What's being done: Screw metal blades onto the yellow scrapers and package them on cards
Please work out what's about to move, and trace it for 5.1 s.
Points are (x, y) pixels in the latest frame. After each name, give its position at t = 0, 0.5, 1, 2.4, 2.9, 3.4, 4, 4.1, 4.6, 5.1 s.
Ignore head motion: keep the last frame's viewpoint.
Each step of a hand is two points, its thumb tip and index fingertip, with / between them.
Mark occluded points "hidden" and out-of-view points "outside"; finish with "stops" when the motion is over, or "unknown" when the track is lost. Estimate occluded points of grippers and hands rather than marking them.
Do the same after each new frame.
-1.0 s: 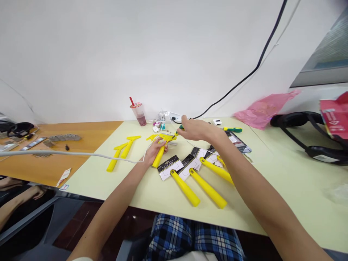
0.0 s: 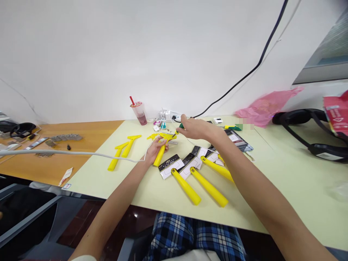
right hand: (178, 130)/(182, 125) (178, 130)/(180, 123) (176, 131)/(177, 125) (179, 129)/(178, 123) (178, 129)/(176, 124) (178, 128)/(177, 124) (178, 130)/(171, 132) (177, 130)/(171, 131) (175, 130)/(176, 131) (181, 132)/(176, 131)

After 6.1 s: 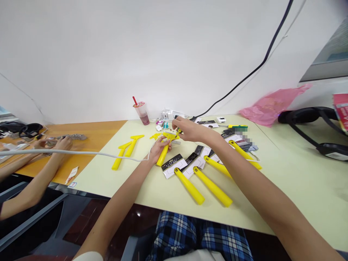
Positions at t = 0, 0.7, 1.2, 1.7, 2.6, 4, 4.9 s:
right hand: (182, 133)/(174, 131) (177, 131)/(178, 131) (183, 133)/(178, 132) (178, 133)/(181, 130) (186, 137)/(182, 132) (186, 140)/(184, 133) (185, 137)/(189, 138)

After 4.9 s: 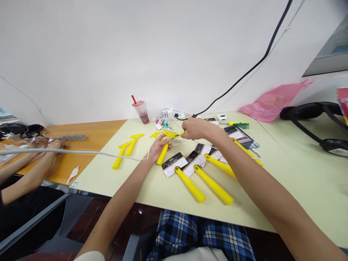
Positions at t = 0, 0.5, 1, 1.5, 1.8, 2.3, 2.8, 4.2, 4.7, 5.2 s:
yellow scraper: (165, 148) (165, 147) (166, 147) (166, 148) (166, 147) (166, 147) (162, 145) (160, 143) (159, 140) (170, 137)
green and yellow screwdriver: (183, 133) (182, 134) (181, 134) (181, 134) (181, 134) (181, 133) (204, 104) (209, 125) (192, 161) (194, 162)
black and white packaging card: (211, 120) (211, 120) (211, 120) (211, 120) (211, 120) (211, 120) (211, 120) (196, 122) (178, 152) (181, 159)
left hand: (171, 140)/(166, 136) (171, 140)/(167, 136) (171, 140)/(167, 136) (171, 140)/(167, 135) (171, 140)/(167, 136) (171, 139)/(167, 135) (164, 137)/(160, 132) (159, 133)/(157, 132) (154, 128)/(151, 128) (165, 127)/(156, 121)
right hand: (184, 135)/(189, 136) (185, 135)/(189, 139) (184, 135)/(189, 139) (183, 135)/(190, 140) (184, 135)/(190, 139) (183, 133)/(191, 138) (204, 106)/(209, 107) (204, 127)/(207, 127) (192, 154)/(190, 157) (186, 155)/(192, 159)

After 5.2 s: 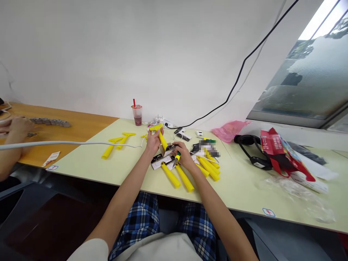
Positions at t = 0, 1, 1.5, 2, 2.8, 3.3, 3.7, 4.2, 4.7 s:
yellow scraper: (162, 138) (163, 139) (165, 141) (168, 147) (175, 153) (175, 155) stops
green and yellow screwdriver: (177, 158) (182, 152) (186, 148) (187, 148) (190, 143) (190, 145) (191, 144) (192, 145) (196, 145)
black and white packaging card: (171, 151) (173, 145) (172, 144) (171, 145) (175, 144) (176, 145) (176, 144) (177, 146) (179, 144)
left hand: (160, 129)/(153, 124) (164, 132)/(156, 129) (165, 132)/(160, 130) (169, 134)/(165, 131) (174, 141)/(175, 138) (175, 140)/(175, 142) (175, 136)/(176, 142) (177, 140)/(177, 144) (175, 135)/(177, 141)
right hand: (172, 153)/(176, 156) (170, 149)/(179, 153) (174, 146)/(180, 148) (175, 145)/(180, 148) (179, 142)/(185, 143) (180, 142)/(182, 143) (182, 141)/(183, 141) (181, 142)/(183, 142) (184, 140)/(188, 141)

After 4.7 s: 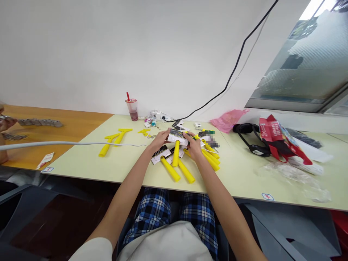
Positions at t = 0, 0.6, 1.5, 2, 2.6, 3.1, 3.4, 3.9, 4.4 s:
yellow scraper: (177, 149) (178, 148) (177, 147) (173, 139) (177, 142) (168, 145) (157, 167) (165, 171) (172, 161)
green and yellow screwdriver: (195, 137) (198, 137) (196, 138) (187, 139) (188, 138) (192, 137) (190, 138) (187, 141) (191, 139)
black and white packaging card: (178, 137) (180, 135) (179, 134) (169, 127) (171, 129) (159, 136) (150, 155) (159, 156) (173, 148)
yellow scraper packaged on card: (167, 165) (167, 165) (167, 165) (167, 165) (167, 165) (167, 165) (167, 165) (170, 167) (178, 160)
yellow scraper packaged on card: (182, 167) (182, 167) (182, 167) (182, 167) (182, 167) (182, 167) (182, 167) (182, 167) (191, 162)
left hand: (172, 128)/(175, 134) (174, 130)/(178, 134) (177, 135)/(176, 132) (168, 129)/(164, 127) (170, 131)/(167, 129) (158, 134)/(156, 132) (151, 151)/(149, 147) (167, 157)/(166, 149) (179, 148)/(178, 141)
right hand: (183, 133)/(186, 133) (185, 131)/(189, 133) (188, 130)/(187, 132) (176, 134)/(174, 139) (177, 134)/(175, 140) (181, 133)/(177, 139) (180, 134)/(179, 141) (178, 135)/(178, 144) (185, 132)/(186, 140)

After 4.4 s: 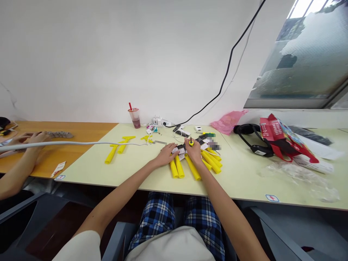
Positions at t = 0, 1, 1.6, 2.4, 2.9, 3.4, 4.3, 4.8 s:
green and yellow screwdriver: (191, 143) hidden (194, 143) (194, 142) (184, 143) (177, 146) (199, 137) (196, 138)
yellow scraper: (125, 143) (125, 143) (127, 143) (153, 141) (165, 144) (166, 143) (188, 131) (181, 133)
left hand: (179, 152)/(179, 145) (151, 142)/(151, 141) (134, 143)/(134, 140) (154, 136)/(154, 134) (164, 141)/(164, 134) (165, 138)/(164, 135) (153, 144)/(154, 144) (155, 144)/(154, 144)

